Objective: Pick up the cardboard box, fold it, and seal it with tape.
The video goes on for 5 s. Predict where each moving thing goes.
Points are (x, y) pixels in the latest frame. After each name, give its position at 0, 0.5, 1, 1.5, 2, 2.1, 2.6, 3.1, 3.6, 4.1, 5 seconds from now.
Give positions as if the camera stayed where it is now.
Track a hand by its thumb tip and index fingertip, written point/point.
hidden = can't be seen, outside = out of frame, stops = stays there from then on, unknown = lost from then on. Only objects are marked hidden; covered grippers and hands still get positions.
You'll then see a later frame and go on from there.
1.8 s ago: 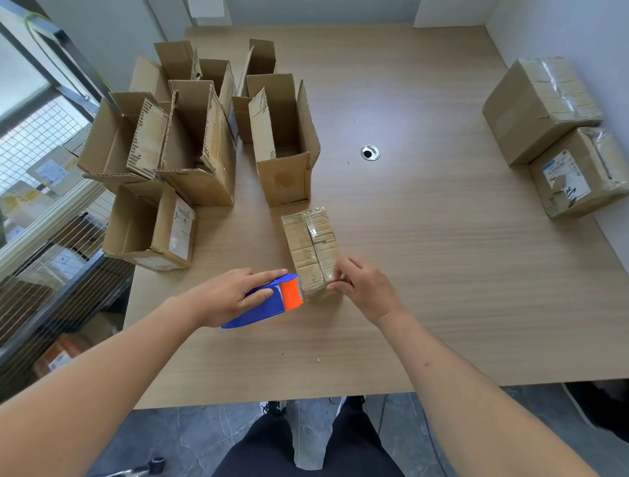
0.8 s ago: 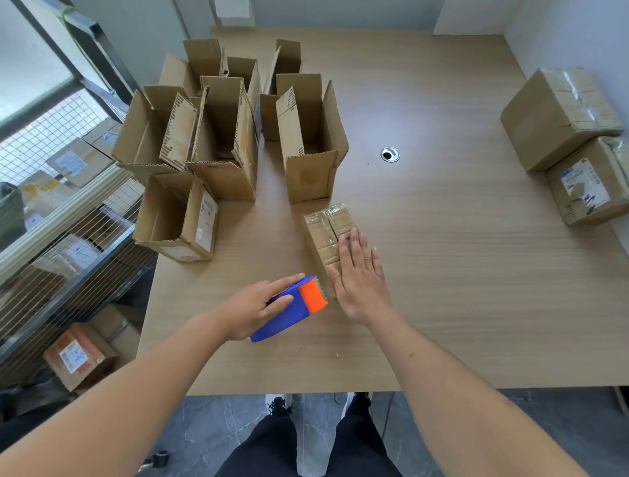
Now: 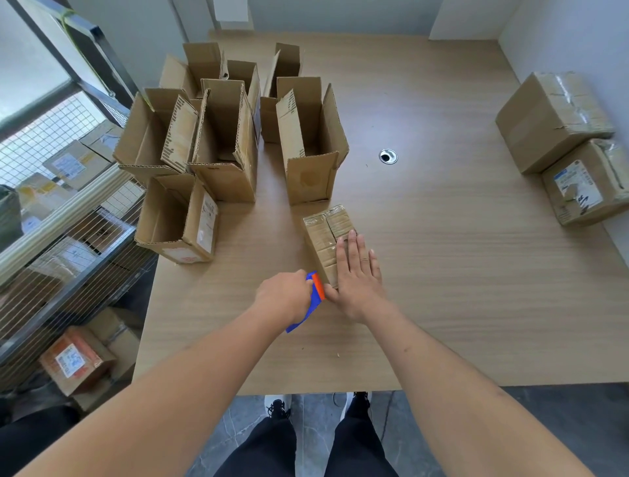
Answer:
blue and orange tape dispenser: (307, 300) (266, 285) (265, 285) (259, 293) stops
small worn taped cardboard box: (330, 246) (332, 245) (335, 248) (336, 253) (338, 253) (338, 253) (338, 254) (356, 256) (359, 258) (372, 251) (368, 251)
left hand: (300, 285)/(294, 290) (287, 283)/(282, 255) (290, 276)/(284, 249) (332, 309)/(330, 292) (330, 305)/(329, 291) (330, 305)/(330, 290) (326, 305)/(331, 286) (356, 314)/(359, 287) (355, 303)/(360, 285) (341, 268)/(354, 247) (336, 291)/(348, 276)
right hand: (323, 280)/(343, 238) (325, 286)/(344, 238) (321, 305)/(345, 236) (349, 300)/(345, 259) (359, 295)/(348, 265) (358, 296)/(348, 266) (363, 292)/(364, 281) (380, 296)/(385, 273) (363, 309)/(389, 271) (406, 275)/(386, 235) (359, 292)/(366, 248)

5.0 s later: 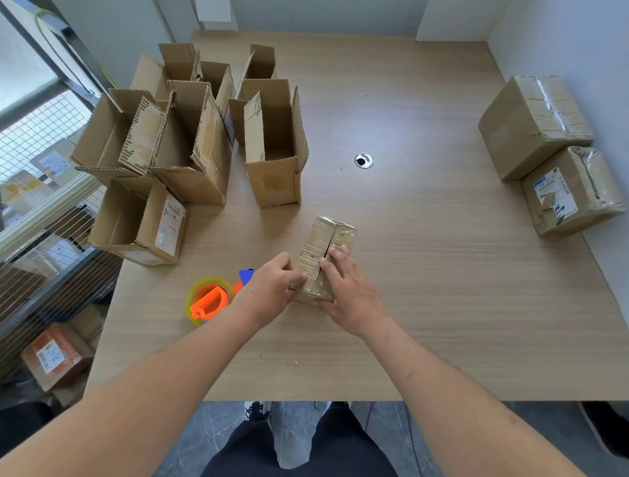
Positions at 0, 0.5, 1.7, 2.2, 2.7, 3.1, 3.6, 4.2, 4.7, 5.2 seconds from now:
small worn taped cardboard box: (325, 259) (325, 256) (396, 254) (565, 321) outside outside (586, 271) (590, 262) (591, 256) (591, 256)
left hand: (292, 298)/(303, 283) (296, 301)/(302, 256) (332, 247)/(348, 203) (532, 316)/(548, 263) outside outside (611, 276)/(600, 250) (600, 278)/(588, 249) outside/(627, 236) (587, 375)/(550, 308)
right hand: (314, 300)/(324, 255) (306, 297)/(323, 258) (340, 280)/(414, 232) (572, 385)/outside outside outside (620, 293)/outside (628, 275)/outside outside outside/(602, 314)

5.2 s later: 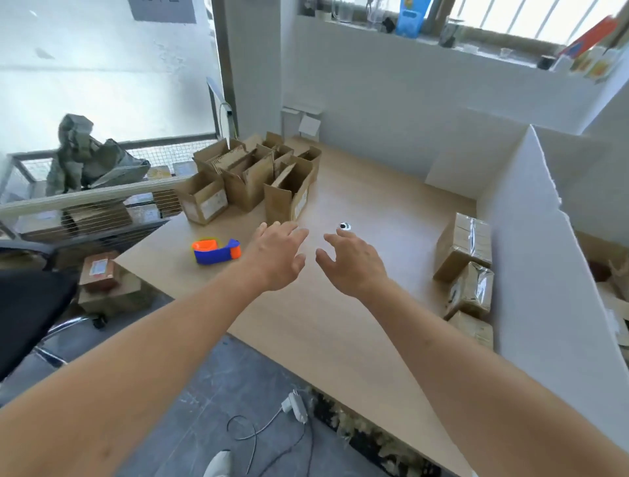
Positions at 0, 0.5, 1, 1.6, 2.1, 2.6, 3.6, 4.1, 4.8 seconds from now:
small cardboard box with white label: (202, 198) (202, 198) (202, 198) (205, 197) (190, 208) (218, 195) (267, 254) stops
left hand: (304, 252)/(305, 227) (180, 212)/(184, 193) (180, 187)/(185, 177) (179, 197)/(188, 199) (156, 194)/(162, 195) (184, 176)/(196, 180) (242, 257)/(260, 244) (248, 256)/(265, 223) (222, 253)/(229, 235)
right hand: (321, 249)/(329, 243) (192, 212)/(204, 208) (190, 189)/(198, 193) (203, 187)/(205, 182) (200, 203)/(204, 196) (225, 193)/(233, 180) (273, 253)/(280, 252) (271, 260)/(296, 244) (266, 259)/(272, 254)

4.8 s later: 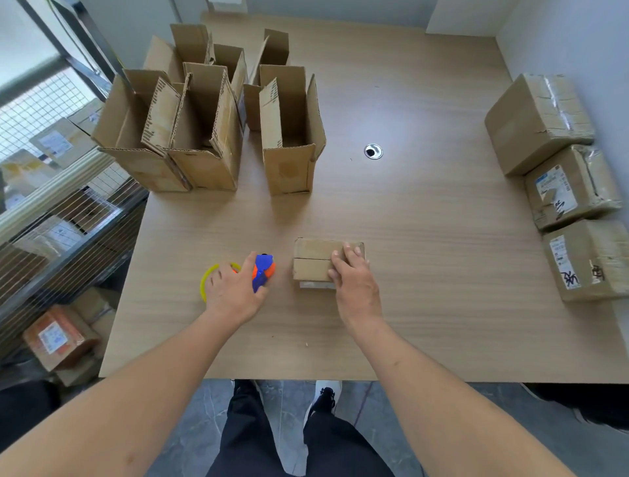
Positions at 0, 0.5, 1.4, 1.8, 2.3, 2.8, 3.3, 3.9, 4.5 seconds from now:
blue and orange tape dispenser: (241, 275) (255, 246) (278, 261) (274, 261) (284, 262) stops
small cardboard box with white label: (328, 263) (310, 269) (306, 265) stops
left hand: (262, 287)/(251, 252) (253, 271)/(257, 222) (280, 279)/(301, 248) (278, 276)/(296, 245) (287, 264)/(308, 238) (289, 262)/(309, 237) stops
right hand: (337, 270)/(335, 255) (326, 278)/(321, 256) (313, 262)/(310, 262) (339, 267)/(339, 274) (352, 263)/(354, 280) (344, 266)/(340, 277) (345, 264)/(341, 274) (348, 262)/(345, 267) (337, 256)/(346, 253)

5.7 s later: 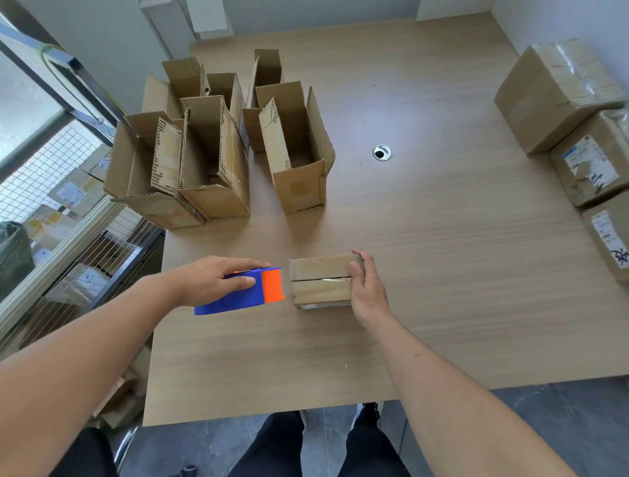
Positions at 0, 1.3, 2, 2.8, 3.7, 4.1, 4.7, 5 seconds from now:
blue and orange tape dispenser: (243, 291) (243, 311) (256, 309) (257, 282) (276, 309) (282, 321) (255, 322) (258, 320)
small cardboard box with white label: (324, 281) (322, 279) (326, 280) (320, 268) (320, 275) stops
left hand: (253, 277)/(268, 265) (247, 299)/(263, 289) (264, 289)/(263, 294) (260, 304)/(257, 251) (272, 329)/(285, 272) (275, 321)/(294, 282) (255, 314)/(276, 285) (259, 310)/(278, 282)
right hand: (354, 261)/(351, 252) (294, 276)/(337, 235) (288, 293)/(333, 239) (308, 303)/(311, 260) (304, 297)/(301, 297) (325, 294)/(323, 293) (354, 289)/(354, 285) (352, 290)/(351, 284)

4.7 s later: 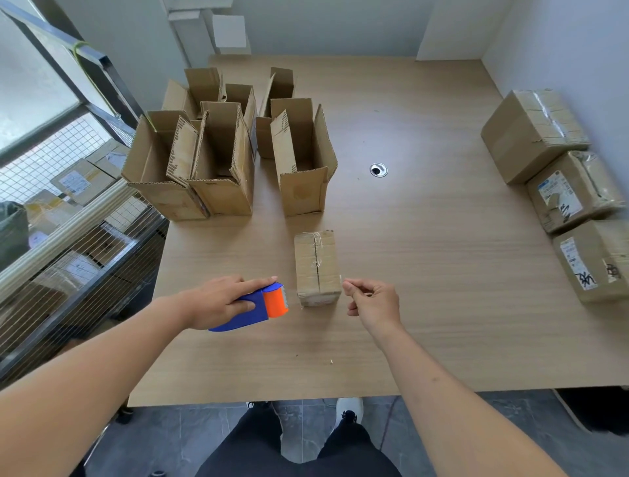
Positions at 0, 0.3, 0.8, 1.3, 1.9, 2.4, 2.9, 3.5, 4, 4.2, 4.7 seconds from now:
blue and orange tape dispenser: (252, 307) (254, 306) (268, 309) (266, 315) (264, 316) (261, 319) (252, 321) (266, 317) (262, 307) (251, 291) (246, 250)
small cardboard box with white label: (317, 268) (317, 268) (312, 262) (306, 256) (302, 254) (303, 254) (304, 255) (304, 255) (305, 254) (302, 254) (304, 261)
left hand: (252, 300)/(274, 274) (256, 298)/(276, 273) (270, 300)/(288, 274) (265, 310)/(280, 280) (270, 303)/(281, 282) (269, 306)/(278, 284) (261, 304)/(272, 284) (279, 295)/(273, 297) (270, 285)/(265, 289) (255, 273)/(256, 266) (243, 253)/(247, 219)
right hand: (345, 285)/(345, 281) (343, 287)/(342, 282) (312, 302)/(314, 288) (306, 278)/(309, 251) (299, 278)/(311, 245) (298, 280)/(310, 248) (300, 279)/(310, 247) (298, 281)/(311, 248) (299, 290)/(310, 249) (306, 296)/(310, 252) (325, 277)/(303, 255)

